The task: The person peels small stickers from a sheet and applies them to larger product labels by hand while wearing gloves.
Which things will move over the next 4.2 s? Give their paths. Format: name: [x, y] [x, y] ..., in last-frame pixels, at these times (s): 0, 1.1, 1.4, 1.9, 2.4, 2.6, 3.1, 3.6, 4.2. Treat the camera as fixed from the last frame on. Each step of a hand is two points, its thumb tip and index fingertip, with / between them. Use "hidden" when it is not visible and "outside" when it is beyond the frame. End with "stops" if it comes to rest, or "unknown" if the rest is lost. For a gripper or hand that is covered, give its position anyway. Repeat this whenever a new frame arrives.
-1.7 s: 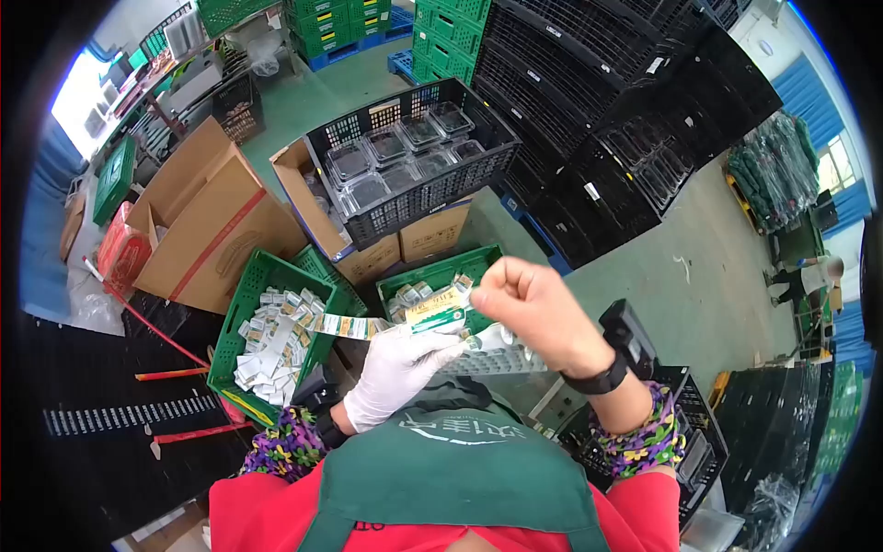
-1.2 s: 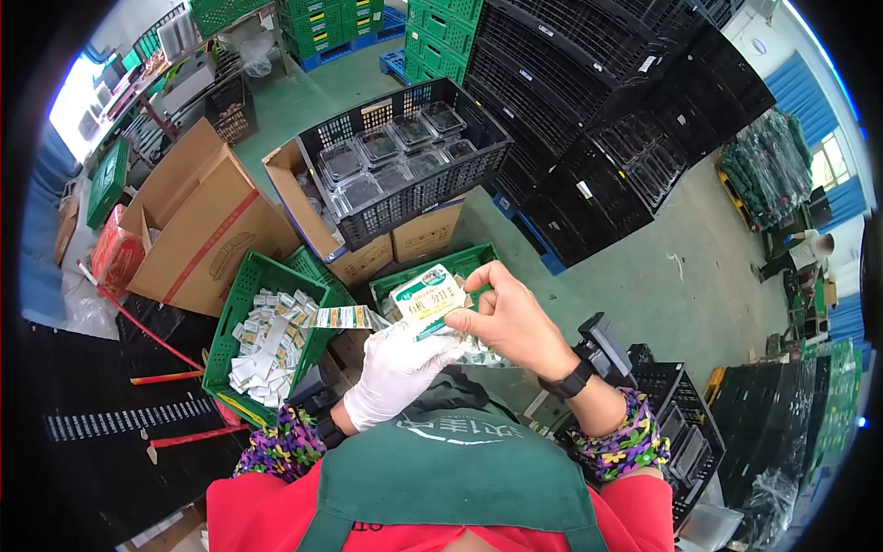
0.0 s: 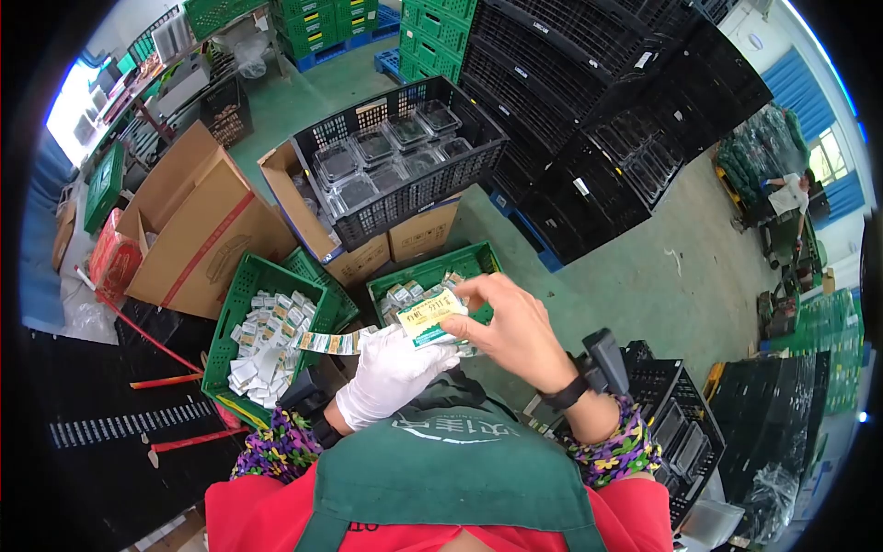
long strip of green and yellow product labels: [432, 316] [434, 314] [434, 320] [424, 307] [436, 311] [445, 332] [477, 289] [431, 310] [415, 300]
white sheet of small round stickers: [464, 351] [468, 365] [461, 371] [472, 358] [478, 351] [486, 370] [489, 387] [478, 354] [475, 346]
small round sticker: hidden hidden hidden hidden [478, 314] [455, 330] [520, 192] [458, 316] hidden
left hand: [449, 362]/[448, 348] [461, 373]/[459, 358] [457, 377]/[457, 361] [443, 354]/[441, 343] [447, 355]/[444, 344] [452, 370]/[449, 359] [454, 388]/[455, 380] [455, 363]/[453, 350] [440, 352]/[437, 339]
right hand: [454, 313]/[467, 298] [474, 324]/[469, 298] [459, 331]/[459, 295] [497, 333]/[495, 308] [484, 319]/[490, 318] [463, 327]/[466, 329] [534, 187]/[525, 197] [470, 312]/[474, 316] [512, 289]/[518, 274]

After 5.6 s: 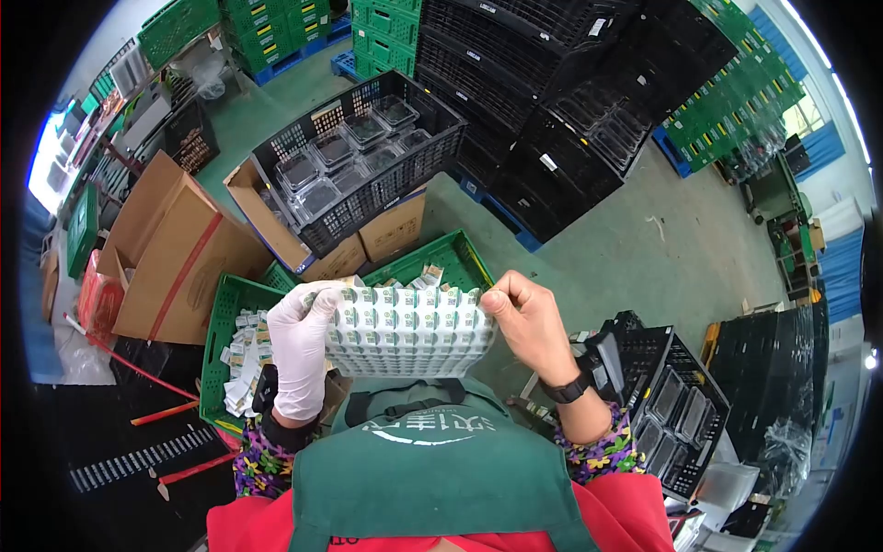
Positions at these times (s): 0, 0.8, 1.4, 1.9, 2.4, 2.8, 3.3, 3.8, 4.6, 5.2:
long strip of green and yellow product labels: [331, 286] [335, 283] [379, 287] [361, 305] [373, 315] [369, 295] [374, 310] [381, 307] [332, 297] [341, 285]
white sheet of small round stickers: [410, 328] [406, 334] [436, 392] [414, 340] [425, 344] [429, 362] [426, 344] [438, 367] [394, 339] [423, 349]
small round sticker: hidden [527, 310] hidden hidden hidden [431, 267] [432, 278] [433, 290] hidden hidden
left hand: [335, 293]/[341, 284] [338, 290]/[349, 283] [390, 368]/[399, 357] [395, 351]/[396, 335] [409, 357]/[408, 340] [402, 355]/[402, 343] [407, 355]/[403, 342] [405, 363]/[405, 352] [346, 323]/[352, 317] [362, 328]/[364, 315]
right hand: [479, 295]/[492, 305] [520, 253]/[513, 258] [399, 251]/[405, 274] [405, 286]/[420, 295] [384, 308]/[403, 315] [433, 247]/[427, 229] [400, 310]/[415, 301] [440, 281]/[432, 251] [493, 299]/[498, 293] [484, 282]/[483, 284]

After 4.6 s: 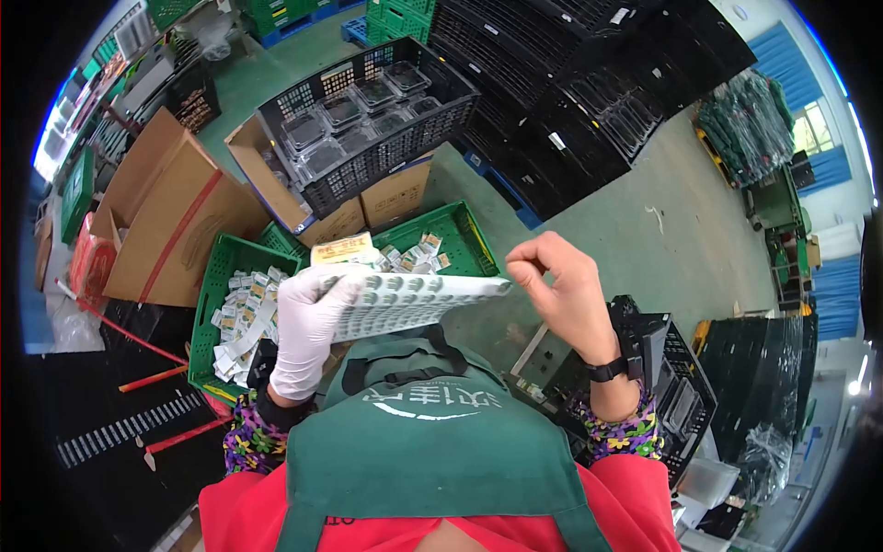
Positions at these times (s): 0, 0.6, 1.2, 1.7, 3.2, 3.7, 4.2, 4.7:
long strip of green and yellow product labels: [344, 251] [355, 239] [386, 259] [382, 248] [353, 250] [357, 252] [443, 226] [428, 236]
white sheet of small round stickers: [407, 299] [437, 310] [456, 347] [466, 347] [390, 286] [396, 303] [472, 360] [479, 337]
small round sticker: hidden [510, 253] [392, 220] [432, 180] hidden hidden hidden hidden
small round sticker: hidden hidden hidden hidden hidden [443, 233] [467, 98] [430, 139]
left hand: [358, 280]/[363, 274] [374, 286]/[378, 272] [404, 317]/[410, 304] [411, 322]/[415, 308] [369, 266]/[373, 252] [375, 279]/[382, 270] [434, 351]/[441, 342] [433, 330]/[441, 315]
right hand: [514, 264]/[519, 258] [516, 241]/[512, 245] [398, 208]/[395, 215] [441, 175]/[437, 180] [444, 270]/[434, 249] [446, 238]/[447, 236] [473, 103]/[467, 112] [439, 138]/[438, 141]

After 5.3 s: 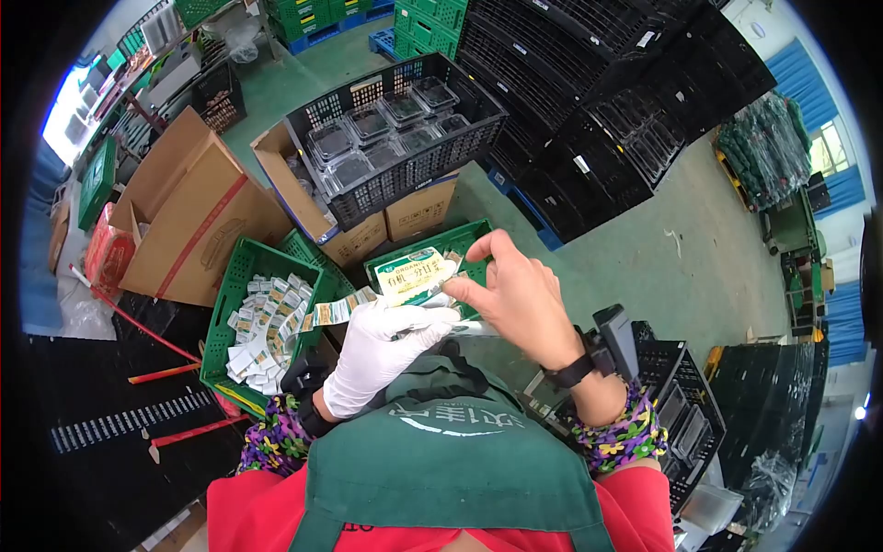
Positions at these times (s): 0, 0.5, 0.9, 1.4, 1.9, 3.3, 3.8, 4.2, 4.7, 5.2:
long strip of green and yellow product labels: [413, 276] [453, 270] [423, 291] [460, 284] [424, 306] [415, 288] [413, 279] [468, 267] [419, 292] [451, 276]
white sheet of small round stickers: [469, 328] [483, 374] [466, 336] [485, 381] [461, 343] [430, 337] [472, 357] [483, 383] [469, 342] [478, 380]
left hand: [445, 334]/[447, 315] [448, 363]/[454, 348] [451, 353]/[453, 328] [464, 388]/[467, 373] [451, 356]/[454, 337] [430, 311]/[428, 297] [419, 305]/[429, 300] [454, 362]/[457, 353] [447, 343]/[445, 332] [455, 366]/[454, 360]
right hand: [451, 282]/[479, 286] [499, 212]/[484, 227] [455, 292]/[461, 266] [480, 220]/[472, 232] [455, 309]/[451, 273] [447, 294]/[458, 284] [479, 296]/[482, 296] [485, 177]/[482, 187] [451, 293]/[462, 300] [472, 223]/[471, 245]

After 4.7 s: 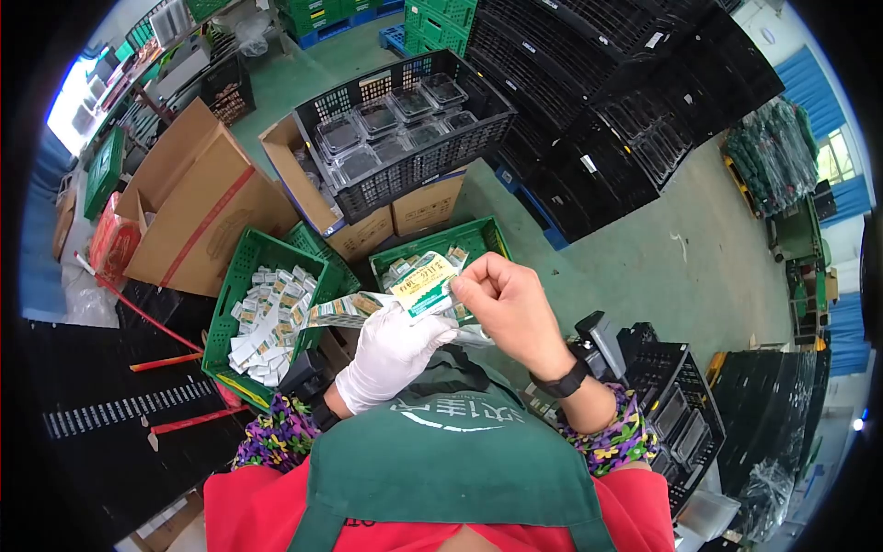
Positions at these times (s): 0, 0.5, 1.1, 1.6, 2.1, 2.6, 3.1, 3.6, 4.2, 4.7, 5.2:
long strip of green and yellow product labels: [424, 284] [455, 269] [419, 292] [465, 272] [427, 286] [374, 256] [369, 262] [398, 268] [413, 257] [417, 253] [458, 278]
white sheet of small round stickers: [472, 335] [479, 374] [472, 356] [477, 376] [474, 361] [443, 323] [458, 320] [469, 322] [471, 320] [472, 318] [494, 371]
left hand: [450, 336]/[449, 325] [457, 360]/[457, 353] [446, 342]/[444, 335] [457, 362]/[457, 359] [445, 344]/[443, 337] [366, 269]/[379, 279] [386, 269]/[384, 272] [390, 271]/[395, 272] [408, 267]/[410, 265] [404, 260]/[408, 262] [458, 342]/[462, 331]
right hand: [455, 286]/[466, 294] [477, 216]/[476, 238] [450, 286]/[466, 263] [495, 218]/[490, 212] [465, 283]/[467, 260] [518, 306]/[521, 282] [529, 300]/[531, 301] [538, 302]/[538, 307] [534, 315]/[537, 305] [525, 322]/[530, 307] [458, 234]/[456, 242]

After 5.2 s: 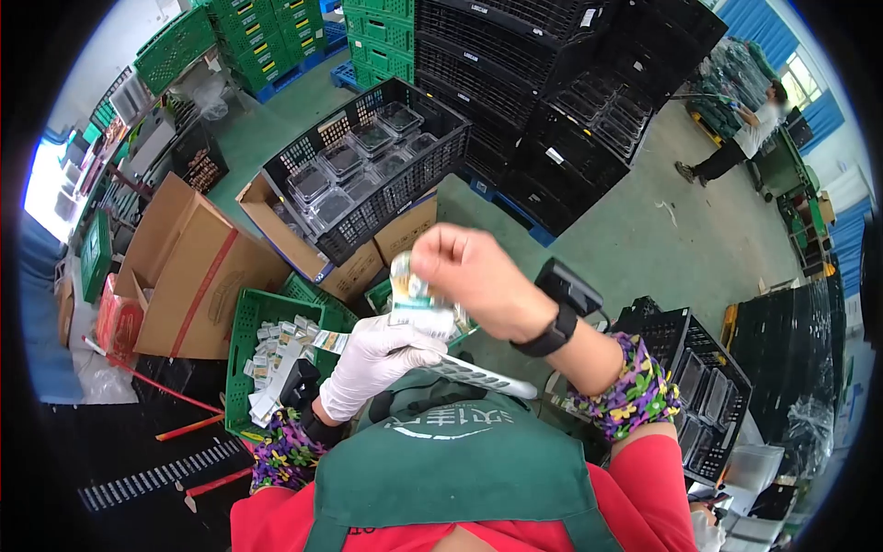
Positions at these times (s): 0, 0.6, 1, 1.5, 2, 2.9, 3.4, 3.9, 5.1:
long strip of green and yellow product labels: [421, 298] [397, 299] [405, 303] [426, 283] [403, 308] [410, 306] [415, 311] [377, 290] [422, 294]
white sheet of small round stickers: [476, 377] [460, 350] [472, 361] [484, 378] [452, 347] [456, 344] [480, 351] [447, 333] [481, 364]
left hand: [437, 356]/[439, 345] [426, 345]/[425, 332] [432, 353]/[430, 341] [451, 371]/[452, 361] [443, 354]/[436, 341] [443, 352]/[437, 335] [442, 355]/[442, 341] [389, 305]/[395, 299] [442, 355]/[443, 345]
right hand: [407, 258]/[409, 266] [428, 293]/[440, 301] [418, 318]/[426, 311] [460, 223]/[446, 229] [427, 299]/[434, 278] [437, 301]/[435, 283] [449, 289]/[449, 280] [491, 329]/[500, 322] [453, 240]/[462, 247]

